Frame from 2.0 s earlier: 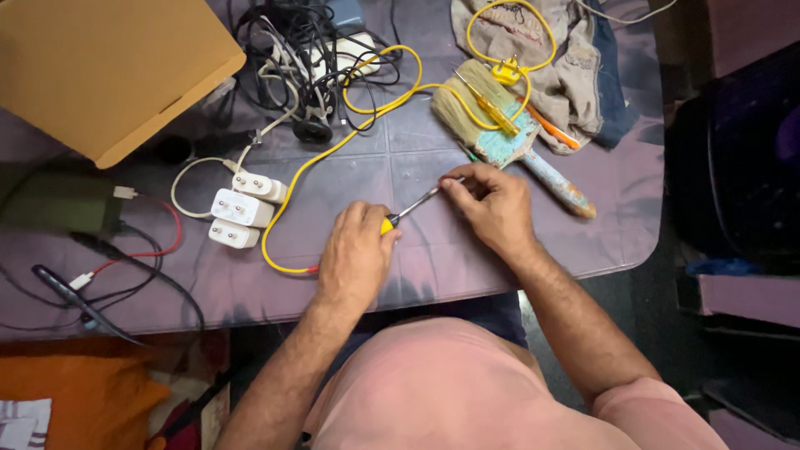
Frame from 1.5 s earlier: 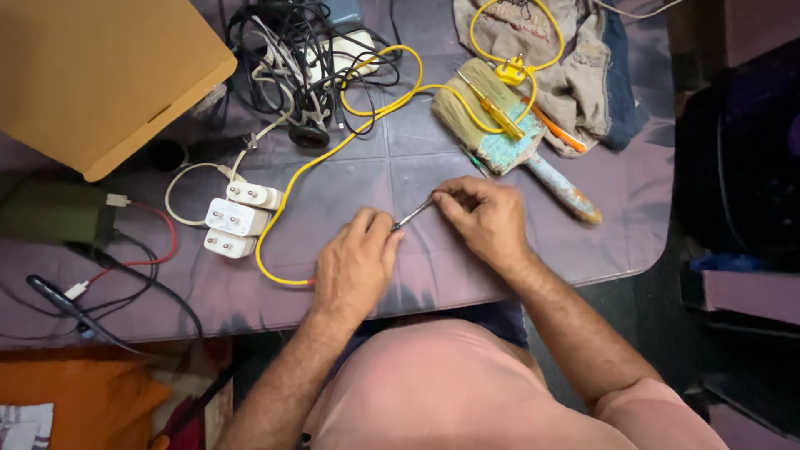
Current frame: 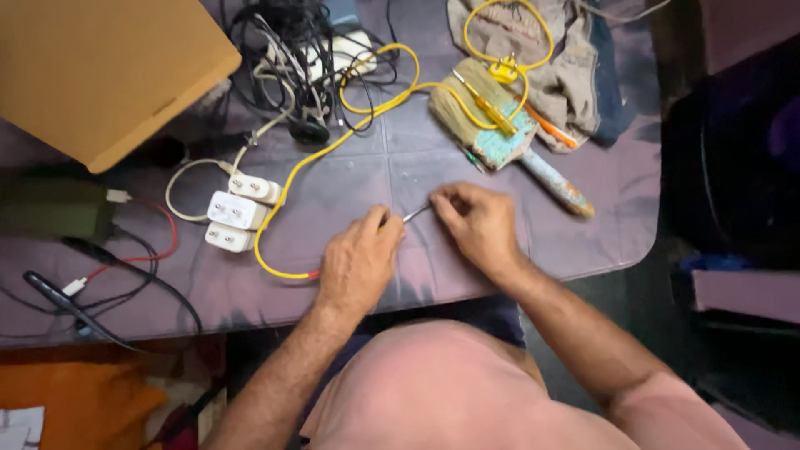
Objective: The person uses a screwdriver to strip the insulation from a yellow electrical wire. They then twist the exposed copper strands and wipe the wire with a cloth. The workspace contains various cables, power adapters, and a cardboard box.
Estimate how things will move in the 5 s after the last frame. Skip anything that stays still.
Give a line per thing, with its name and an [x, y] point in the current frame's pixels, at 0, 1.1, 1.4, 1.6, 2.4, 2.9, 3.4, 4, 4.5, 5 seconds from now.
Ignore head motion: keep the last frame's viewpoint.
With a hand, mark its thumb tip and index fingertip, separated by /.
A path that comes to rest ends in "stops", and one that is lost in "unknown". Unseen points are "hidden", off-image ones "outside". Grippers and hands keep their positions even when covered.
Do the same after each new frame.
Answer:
yellow corded soldering iron: [404, 220] [403, 218] [404, 219] [404, 218] [404, 216] [398, 225] [431, 236] [432, 238] [429, 236] [423, 232]
small reddish-brown sandpaper piece: [434, 199] [430, 188] [431, 190] [435, 188] [434, 193] [473, 200] [510, 201] [490, 195] [489, 186] [489, 170]
left hand: [403, 235]/[396, 227] [405, 235]/[395, 228] [403, 236]/[394, 228] [405, 235]/[396, 229] [404, 233]/[395, 227] [407, 235]/[393, 223] [443, 247]/[426, 225] [444, 249]/[428, 228] [440, 245]/[427, 229] [428, 241]/[421, 233]
right hand: [434, 195]/[437, 191] [433, 187]/[437, 182] [433, 191]/[436, 185] [439, 190]/[441, 186] [437, 196]/[440, 190] [477, 205]/[476, 198] [513, 207]/[524, 198] [501, 200]/[501, 189] [495, 193]/[497, 179] [493, 183]/[490, 172]

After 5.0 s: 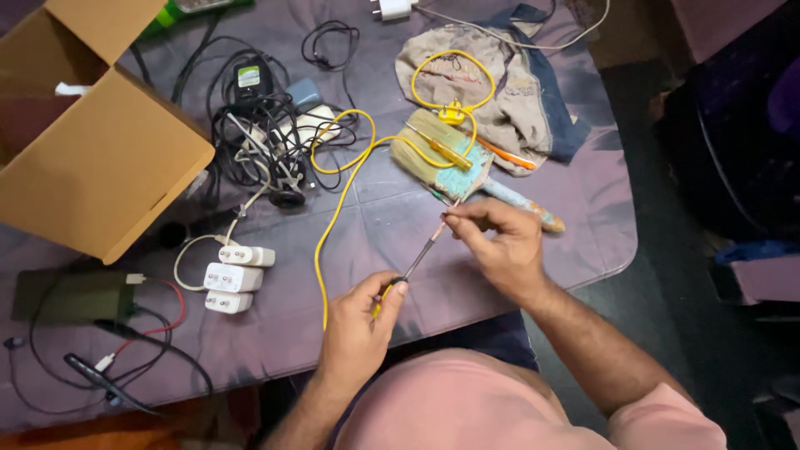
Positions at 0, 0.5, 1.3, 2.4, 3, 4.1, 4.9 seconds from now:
yellow corded soldering iron: [398, 283] [402, 281] [399, 291] [397, 299] [391, 301] [383, 299] [383, 294]
small reddish-brown sandpaper piece: [446, 217] [429, 235] [426, 236] [419, 241] [420, 214] [409, 216] [414, 226]
left hand: [401, 290]/[397, 283] [399, 288]/[406, 287] [387, 287]/[407, 296] [381, 285]/[410, 306] [372, 290]/[401, 314] [368, 292]/[393, 314] [379, 296]/[389, 304]
right hand: [452, 228]/[448, 220] [447, 234]/[442, 231] [444, 229]/[439, 227] [435, 233]/[439, 236] [421, 224]/[440, 233] [412, 230]/[436, 238] [418, 232]/[435, 233]

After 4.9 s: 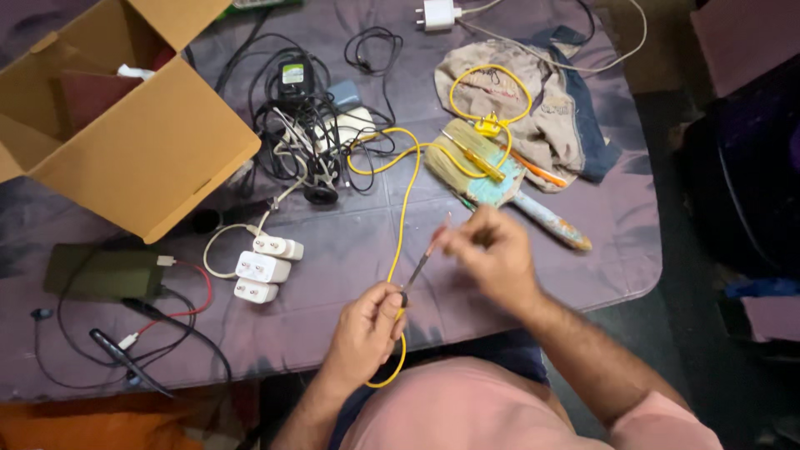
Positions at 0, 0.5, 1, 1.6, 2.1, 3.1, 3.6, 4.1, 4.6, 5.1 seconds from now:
yellow corded soldering iron: [402, 297] [387, 303] [387, 306] [388, 312] [383, 320] [369, 305] [366, 306] [376, 298] [371, 296] [367, 304]
small reddish-brown sandpaper piece: [440, 234] [440, 238] [433, 246] [424, 257] [431, 257] [429, 256] [405, 265] stops
left hand: [400, 298]/[407, 308] [400, 307]/[382, 299] [398, 309]/[382, 301] [400, 312]/[385, 306] [396, 317]/[381, 311] [373, 309]/[364, 304] [380, 310]/[372, 296] [380, 302]/[368, 304] [378, 299]/[366, 300] [381, 306]/[370, 301]
right hand: [444, 239]/[460, 242] [445, 241]/[457, 245] [438, 245]/[452, 247] [432, 261]/[445, 260] [436, 262]/[455, 260] [434, 264]/[437, 242] [408, 265]/[410, 257] stops

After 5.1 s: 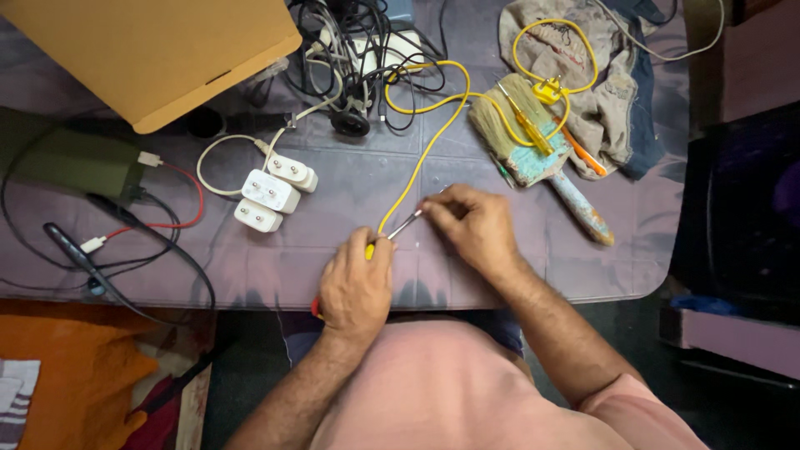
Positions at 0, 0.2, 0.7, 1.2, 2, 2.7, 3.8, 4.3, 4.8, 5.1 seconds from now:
yellow corded soldering iron: [378, 245] [378, 244] [377, 245] [376, 245] [386, 243] [375, 249] [324, 266] [76, 421] [37, 447] [36, 443]
small reddish-brown sandpaper piece: [424, 205] [420, 210] [421, 203] [423, 195] [431, 185] [442, 159] [335, 233] [31, 421] outside outside
left hand: [393, 249]/[382, 243] [390, 251]/[384, 239] [383, 258]/[389, 239] [382, 260]/[386, 243] [389, 253]/[384, 234] [384, 246]/[374, 227] [332, 275]/[319, 262] [62, 439]/[89, 417] outside/[47, 442] outside/[45, 437]
right hand: [425, 208]/[426, 203] [425, 209]/[429, 203] [424, 203]/[428, 198] [423, 201]/[425, 198] [432, 190]/[433, 182] [441, 177]/[439, 160] [357, 227]/[333, 232] [41, 416]/[37, 410] outside outside

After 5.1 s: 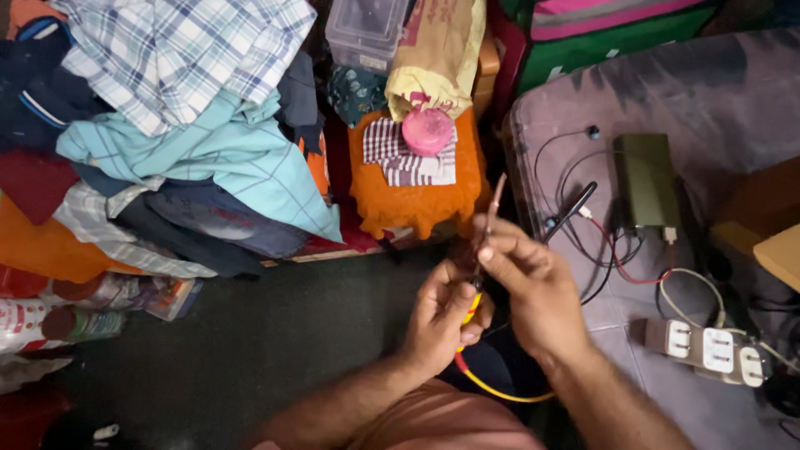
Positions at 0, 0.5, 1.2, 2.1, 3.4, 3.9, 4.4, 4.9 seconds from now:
yellow corded soldering iron: [478, 280] [475, 280] [484, 268] [495, 278] [519, 307] [564, 338] [627, 430] outside
small reddish-brown sandpaper piece: [476, 249] [474, 253] [479, 256] [494, 247] [533, 265] [565, 313] [632, 411] outside
left hand: [466, 282]/[474, 279] [466, 277]/[474, 273] [480, 277]/[476, 282] [492, 289]/[486, 288] [525, 314]/[510, 312] [581, 353]/[557, 338] outside/[619, 428] outside/[639, 449]
right hand: [486, 253]/[479, 250] [485, 255]/[476, 254] [488, 258]/[473, 258] [509, 252]/[498, 256] [559, 267]/[550, 268] [594, 322]/[587, 321] [684, 439]/[709, 436] outside

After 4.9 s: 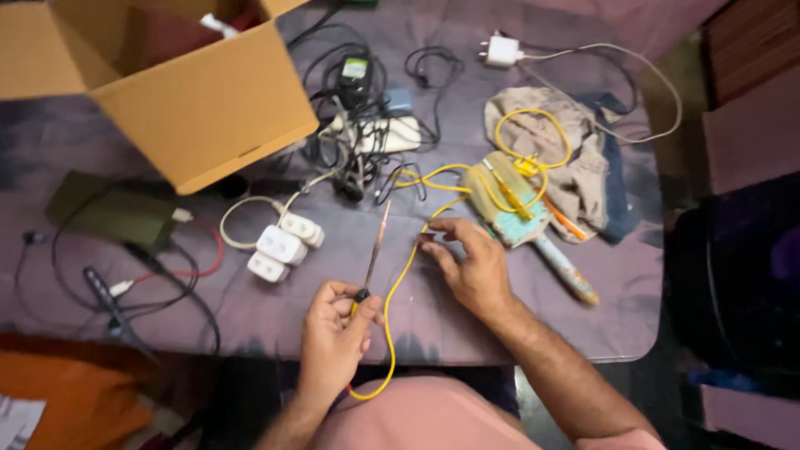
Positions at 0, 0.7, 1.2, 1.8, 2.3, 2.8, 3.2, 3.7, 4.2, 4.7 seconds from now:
yellow corded soldering iron: [362, 296] [369, 257] [406, 241] [437, 240] [441, 234] [432, 274] [438, 268] [438, 274] [407, 291] [398, 292]
small reddish-brown sandpaper piece: [425, 240] [426, 201] [426, 201] hidden hidden hidden hidden hidden hidden hidden
beige rag with blue trim: [565, 154] [567, 128] [560, 123] [525, 164] [532, 178] [536, 172] [532, 188] [530, 187] [521, 182] [508, 174]
left hand: [374, 301]/[362, 298] [383, 258]/[371, 253] [425, 247]/[411, 240] [446, 251]/[426, 238] [448, 253]/[426, 243] [446, 282]/[420, 278] [426, 286]/[422, 272] [438, 297]/[420, 290] [422, 295]/[405, 306] [417, 294]/[404, 305]
right hand: [429, 248]/[437, 226] [632, 139]/[625, 147] [536, 170]/[534, 156] [493, 240]/[474, 218] [478, 239]/[481, 220] [486, 270]/[509, 246] [482, 274]/[508, 253] [483, 276]/[498, 253] [473, 280]/[491, 252] [470, 274]/[484, 247]

